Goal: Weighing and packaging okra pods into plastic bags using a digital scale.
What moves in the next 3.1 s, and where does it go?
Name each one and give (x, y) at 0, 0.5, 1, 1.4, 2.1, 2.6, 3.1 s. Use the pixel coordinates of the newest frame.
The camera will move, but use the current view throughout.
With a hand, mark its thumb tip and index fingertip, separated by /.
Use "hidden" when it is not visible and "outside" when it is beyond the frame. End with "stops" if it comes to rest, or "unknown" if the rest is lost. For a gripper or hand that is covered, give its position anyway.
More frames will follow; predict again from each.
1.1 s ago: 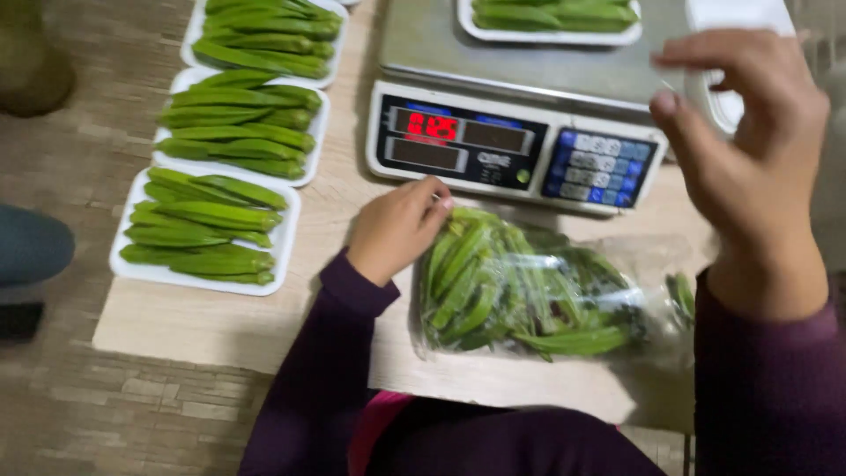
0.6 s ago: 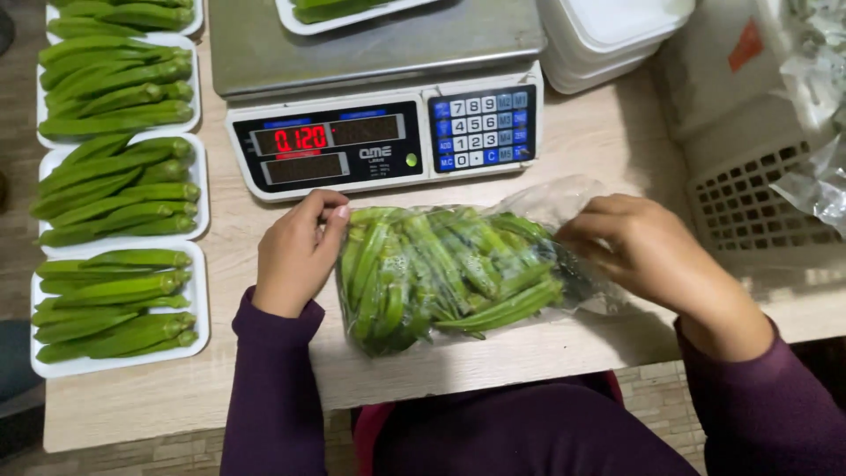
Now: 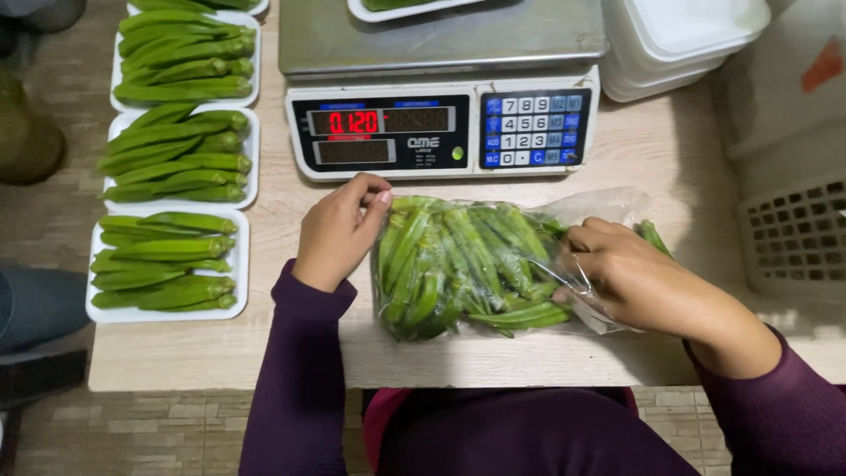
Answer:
green okra pod: hidden (632, 220) outside outside outside hidden hidden
right hand: (553, 302)/(569, 283) (663, 231)/(641, 214) outside outside outside (644, 168)/(629, 161) (614, 297)/(606, 283)

